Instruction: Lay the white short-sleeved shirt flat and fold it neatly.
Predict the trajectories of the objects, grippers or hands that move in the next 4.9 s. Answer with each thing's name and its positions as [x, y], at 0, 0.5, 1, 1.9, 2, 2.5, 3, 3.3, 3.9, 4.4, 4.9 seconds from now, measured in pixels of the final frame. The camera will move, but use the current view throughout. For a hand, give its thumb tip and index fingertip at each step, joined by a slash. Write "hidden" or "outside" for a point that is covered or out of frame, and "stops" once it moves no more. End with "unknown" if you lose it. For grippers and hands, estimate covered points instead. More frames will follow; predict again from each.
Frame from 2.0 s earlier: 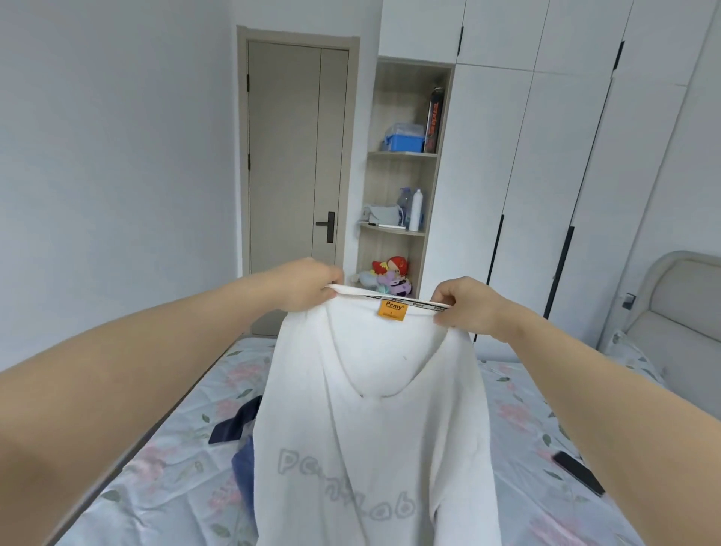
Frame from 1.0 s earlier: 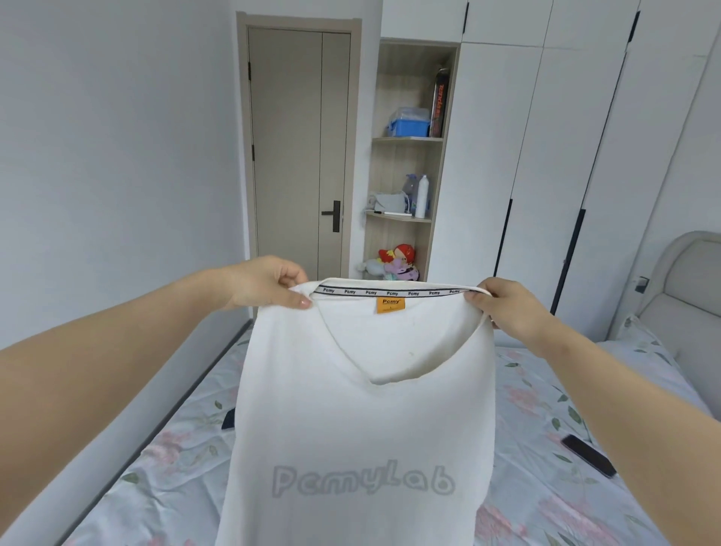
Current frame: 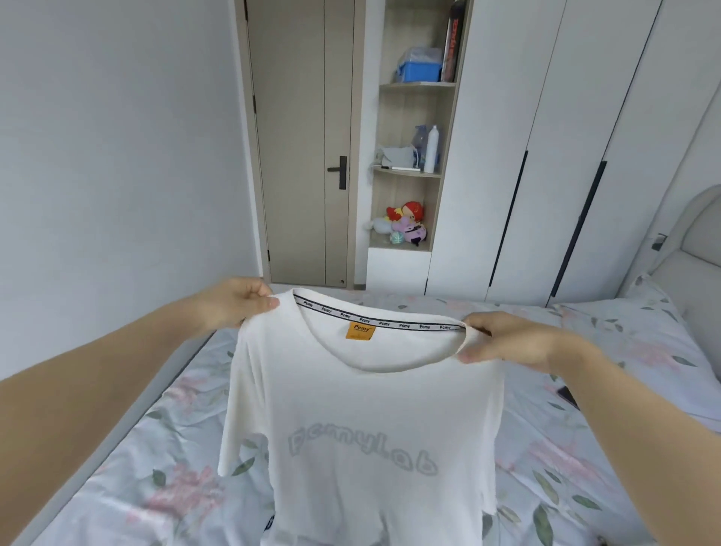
white short-sleeved T-shirt: [372, 450] [375, 479] [287, 527] outside outside outside outside outside outside outside outside
left hand: [277, 301]/[271, 310] [275, 355]/[257, 364] [164, 327]/[194, 345] [309, 416]/[295, 425] [316, 424]/[304, 435] [336, 433]/[332, 437] outside/[407, 506] outside/[407, 506] outside/[406, 508] [413, 486]/[407, 464] [419, 463]/[416, 468]
right hand: [457, 360]/[456, 352] [494, 350]/[492, 370] [466, 369]/[439, 379] [476, 455]/[480, 468] [469, 462]/[476, 474] [446, 453]/[444, 455] outside [542, 545]/[555, 545] outside [507, 539]/[510, 520] [505, 510]/[506, 509]

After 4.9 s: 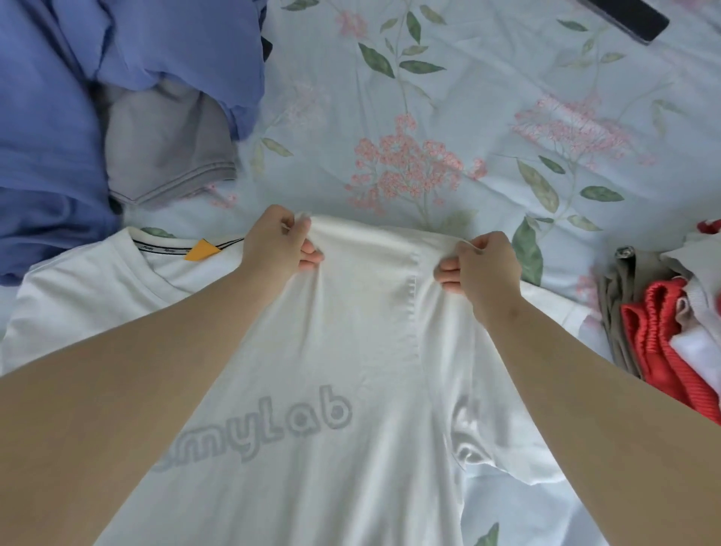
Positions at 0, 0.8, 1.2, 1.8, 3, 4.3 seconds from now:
white short-sleeved T-shirt: [276, 433] [288, 405] [268, 399] [217, 396] [186, 396] [255, 490]
left hand: [302, 214]/[295, 227] [209, 236]/[221, 216] [47, 288]/[71, 297] outside outside outside
right hand: [468, 250]/[471, 251] [329, 248]/[319, 229] [171, 260]/[160, 242] [158, 238]/[151, 230] [117, 285]/[120, 231] outside

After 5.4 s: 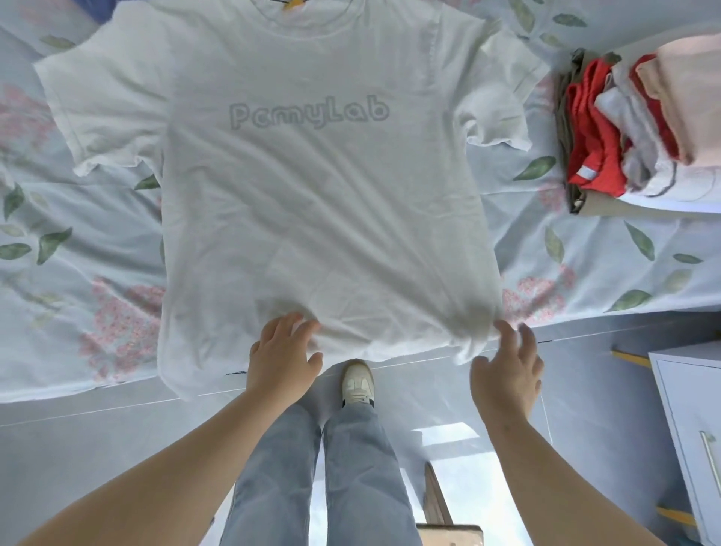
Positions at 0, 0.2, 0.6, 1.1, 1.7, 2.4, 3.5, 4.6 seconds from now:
white short-sleeved T-shirt: [321, 180] [317, 179] [312, 180] [309, 177] [295, 153] [289, 124] [327, 151] [325, 153]
left hand: [316, 347]/[316, 317] [290, 338]/[297, 319] [193, 348]/[184, 348] [190, 375]/[167, 378] [136, 179]/[140, 187] [138, 56]/[142, 24] [339, 123]/[319, 97] [407, 103]/[415, 76]
right hand: [486, 365]/[494, 322] [451, 347]/[455, 323] [334, 335]/[330, 316] [329, 329]/[328, 319] [264, 192]/[271, 162] [259, 157]/[279, 126] [501, 89]/[526, 86] [464, 167]/[465, 158]

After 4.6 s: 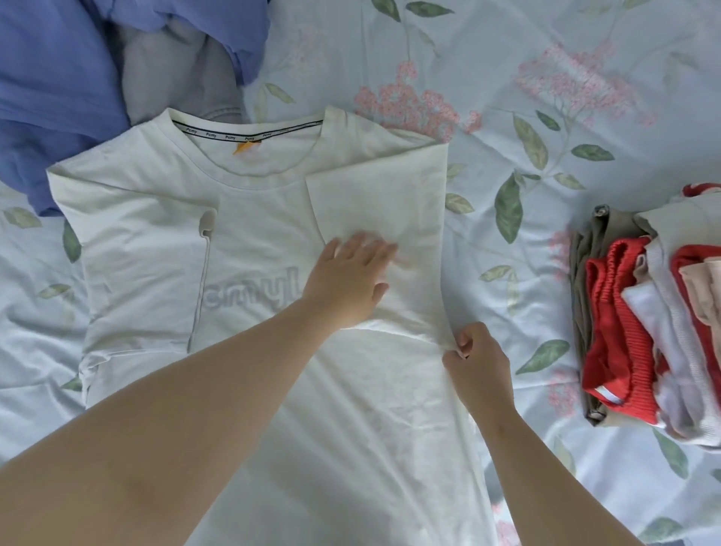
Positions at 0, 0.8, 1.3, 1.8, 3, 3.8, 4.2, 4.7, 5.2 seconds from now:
white short-sleeved T-shirt: [282, 349] [285, 347] [184, 374] [172, 371] [160, 444] [158, 468] [183, 463] [178, 453] [169, 451]
left hand: [383, 276]/[394, 237] [418, 241]/[405, 218] [227, 217]/[243, 214] [99, 217]/[109, 216] [101, 484]/[108, 467] outside outside outside outside
right hand: [453, 356]/[455, 345] [432, 367]/[432, 354] [227, 416]/[203, 365] [160, 446]/[166, 389] outside outside outside outside outside/[293, 544]

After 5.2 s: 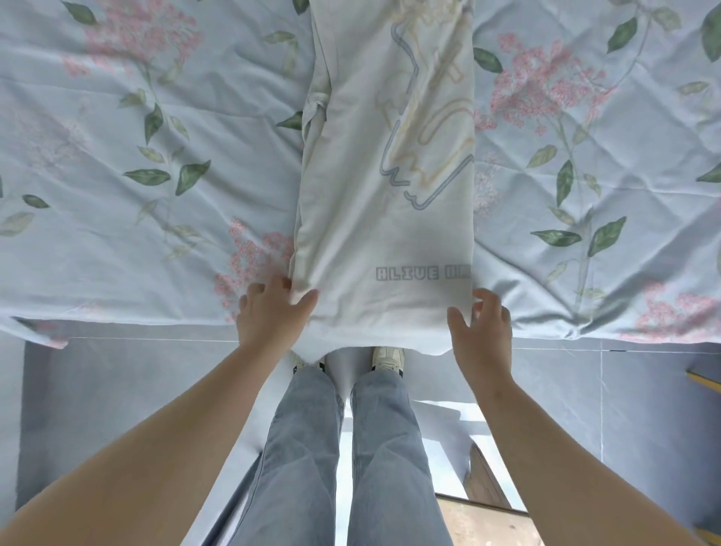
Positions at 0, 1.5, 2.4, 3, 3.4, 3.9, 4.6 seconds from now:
white short-sleeved T-shirt: [385, 180] [389, 104] [386, 127] [387, 161] [390, 172] [398, 200] [391, 81]
left hand: [308, 291]/[293, 290] outside [336, 135]/[324, 140] [320, 284]/[316, 277] [314, 334]/[311, 308] [283, 338]/[286, 331] [245, 230]/[246, 202]
right hand: [451, 309]/[470, 291] outside [435, 173]/[442, 176] [464, 299]/[454, 301] [454, 343]/[440, 339] [475, 366]/[472, 363] [539, 267]/[549, 241]

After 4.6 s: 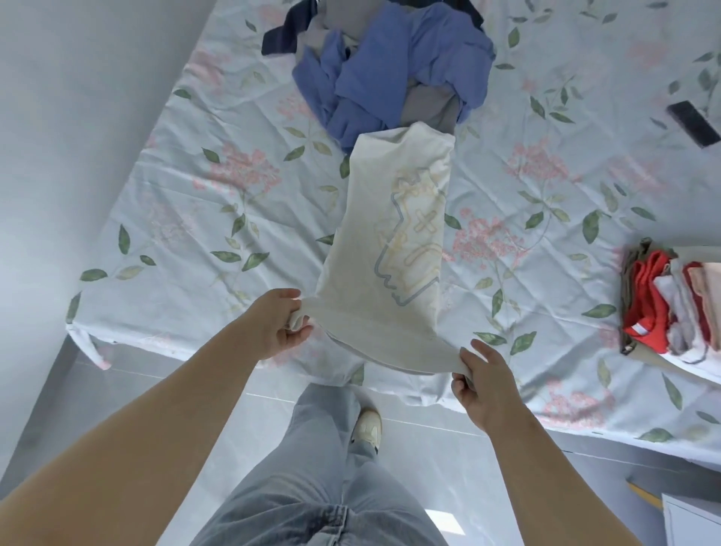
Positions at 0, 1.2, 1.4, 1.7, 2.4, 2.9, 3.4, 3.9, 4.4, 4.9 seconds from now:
white short-sleeved T-shirt: [389, 248] [397, 188] [398, 196] [399, 198] [396, 253] [399, 247] [395, 242] [402, 227] [414, 209] [404, 278]
left hand: [301, 307]/[304, 292] [367, 271]/[376, 235] [362, 275]/[374, 237] [353, 250]/[363, 237] [371, 277]/[371, 274] [354, 196]/[352, 197] [363, 225]/[341, 228] [361, 216]/[361, 216] [369, 218]/[362, 230] [363, 253]/[354, 261]
right hand: [457, 352]/[465, 338] [402, 278]/[401, 243] [406, 278]/[401, 248] [425, 267]/[409, 251] [420, 302]/[413, 288] [457, 221]/[463, 221] [437, 245]/[439, 253] [449, 235]/[446, 230] [478, 257]/[475, 253] [447, 284]/[448, 286]

